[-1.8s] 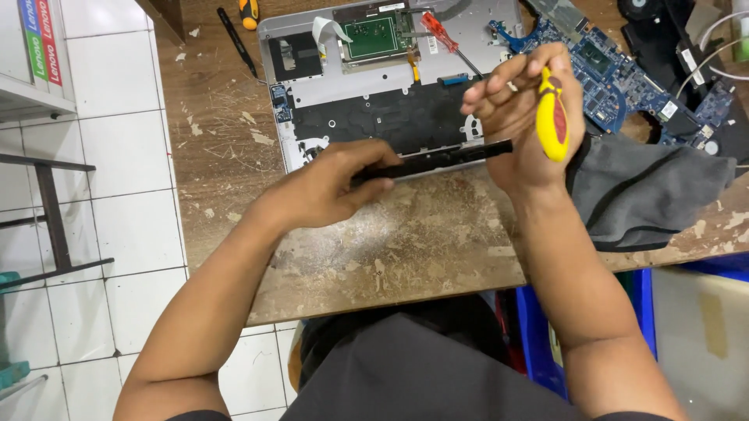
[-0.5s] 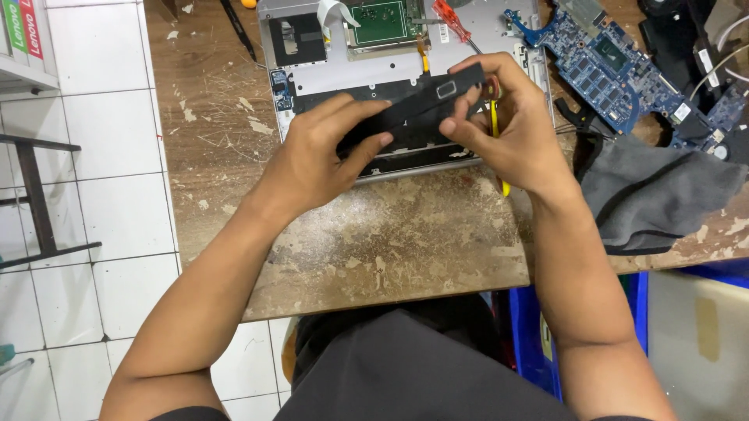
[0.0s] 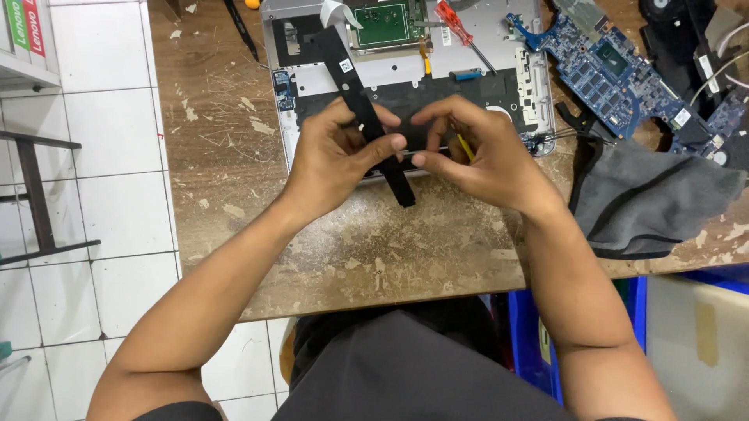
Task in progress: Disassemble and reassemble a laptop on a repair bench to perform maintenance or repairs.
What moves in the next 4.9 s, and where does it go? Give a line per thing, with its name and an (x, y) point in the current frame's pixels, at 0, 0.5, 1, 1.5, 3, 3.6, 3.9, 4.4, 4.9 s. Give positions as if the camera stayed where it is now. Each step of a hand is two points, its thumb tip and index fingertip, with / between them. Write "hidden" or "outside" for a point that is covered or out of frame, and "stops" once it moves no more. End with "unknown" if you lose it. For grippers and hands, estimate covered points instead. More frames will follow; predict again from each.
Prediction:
long black plastic strip: (365, 117) (354, 112) (380, 110) (390, 148) (378, 154) (388, 155) (401, 155) (411, 153) (408, 152)
yellow toothbrush: (463, 143) (464, 165) (464, 186) stops
left hand: (400, 142)/(396, 124) (384, 118)/(375, 113) (392, 119)/(375, 102) (351, 109)/(358, 113) (324, 150)/(343, 144) (355, 166)/(360, 156) (353, 169)/(355, 160) stops
right hand: (415, 162)/(414, 130) (408, 174)/(405, 145) (431, 134)/(418, 104) (437, 159)/(426, 139) (425, 157)/(417, 137) (424, 160)/(414, 141) (457, 131)/(428, 126) (469, 116)/(443, 116) (462, 142)/(458, 139)

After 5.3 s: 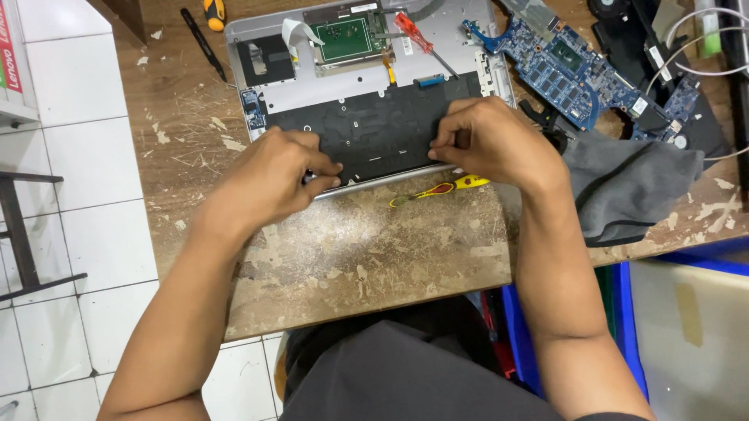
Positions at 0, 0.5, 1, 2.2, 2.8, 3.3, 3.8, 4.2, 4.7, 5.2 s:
left hand: (331, 186)/(335, 183) (346, 208)/(335, 197) (342, 204)/(340, 184) (343, 200)/(340, 169) (345, 201)/(344, 167) (348, 202)/(348, 167) (347, 201)/(350, 166) (347, 197)/(352, 164) (351, 194)/(355, 162) (352, 192)/(357, 161)
right hand: (441, 156)/(436, 156) (448, 161)/(442, 162) (448, 161)/(452, 164) (443, 157)/(446, 143) (444, 156)/(445, 140) (444, 141)/(448, 131) (442, 125)/(454, 117) (440, 126)/(445, 117) (443, 130)/(438, 121) (461, 134)/(442, 125)

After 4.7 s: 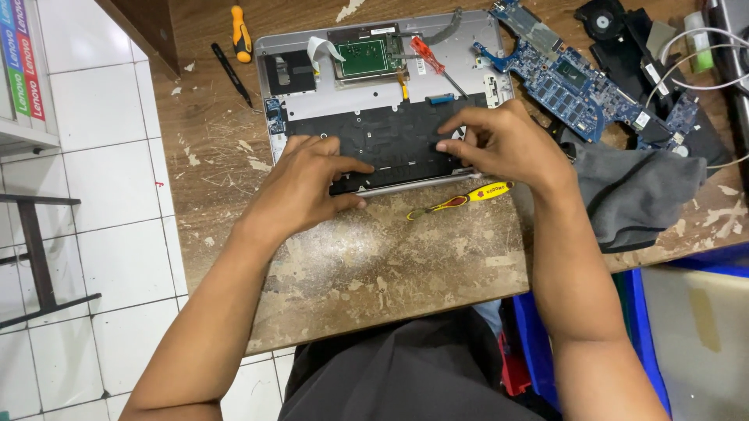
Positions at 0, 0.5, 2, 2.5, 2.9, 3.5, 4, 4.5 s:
left hand: (359, 208)/(363, 178) (361, 206)/(365, 177) (382, 202)/(373, 172) (392, 199)/(390, 183) (407, 190)/(419, 162) (426, 187)/(414, 164) (426, 184)/(429, 166) (426, 186)/(429, 168)
right hand: (445, 146)/(440, 137) (462, 149)/(444, 141) (451, 170)/(442, 165) (447, 167)/(436, 163) (482, 140)/(465, 129) (447, 164)/(444, 158) (449, 160)/(448, 157) (449, 160)/(450, 149)

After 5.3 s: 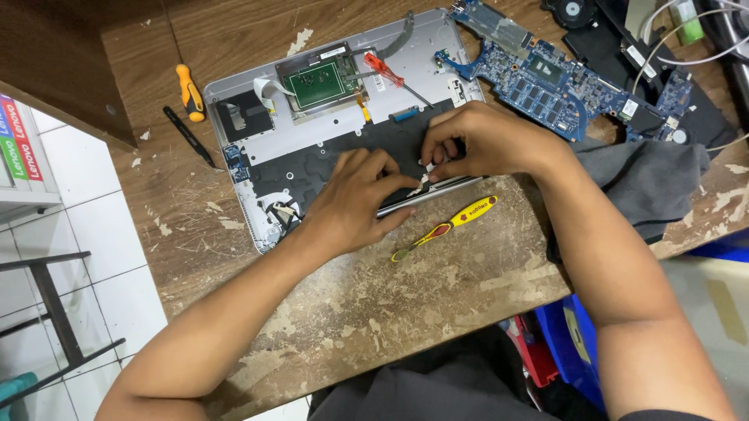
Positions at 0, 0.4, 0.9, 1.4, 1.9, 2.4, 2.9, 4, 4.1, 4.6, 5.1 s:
silver laptop chassis: (345, 129) (345, 129) (345, 129) (345, 129) (345, 129) (345, 129) (345, 129) (356, 133) (358, 131) (355, 119) (362, 112)
blue laptop motherboard: (554, 84) (554, 84) (554, 84) (554, 84) (554, 84) (554, 84) (581, 78) (607, 75) stops
left hand: (410, 211)/(411, 188) (408, 212)/(411, 188) (409, 211)/(410, 188) (411, 213)/(413, 188) (423, 213)/(400, 136) (419, 212)/(401, 139) (417, 214)/(404, 140) (417, 217)/(408, 144) (414, 218)/(410, 147) (347, 209)/(378, 162) (302, 181)/(359, 148)
right hand: (432, 177)/(431, 164) (431, 177)/(432, 164) (431, 179)/(430, 164) (432, 176)/(427, 163) (448, 112)/(458, 86) (441, 112)/(463, 60) (475, 78)/(458, 57) (476, 92)/(463, 69) (479, 97)/(467, 75) (476, 159)/(487, 141) (472, 200)/(475, 177)

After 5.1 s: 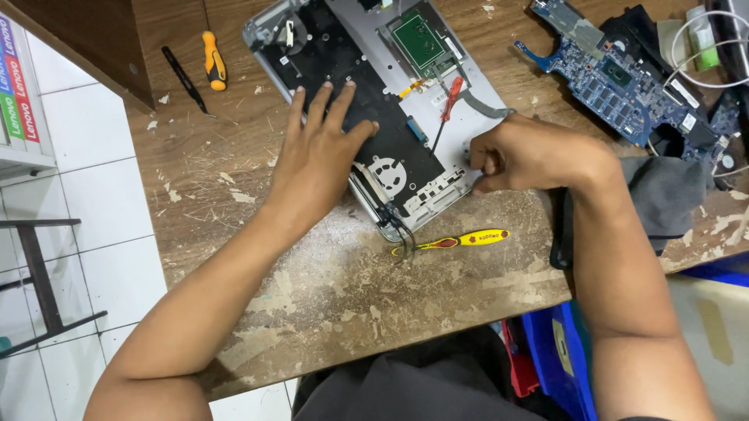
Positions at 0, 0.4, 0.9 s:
silver laptop chassis: (380, 99) (372, 77) (372, 76)
left hand: (313, 161)/(373, 135) (314, 137)/(361, 111) (384, 166)/(391, 166)
right hand: (478, 198)/(483, 176) (438, 207)/(455, 196) (415, 198)/(428, 182)

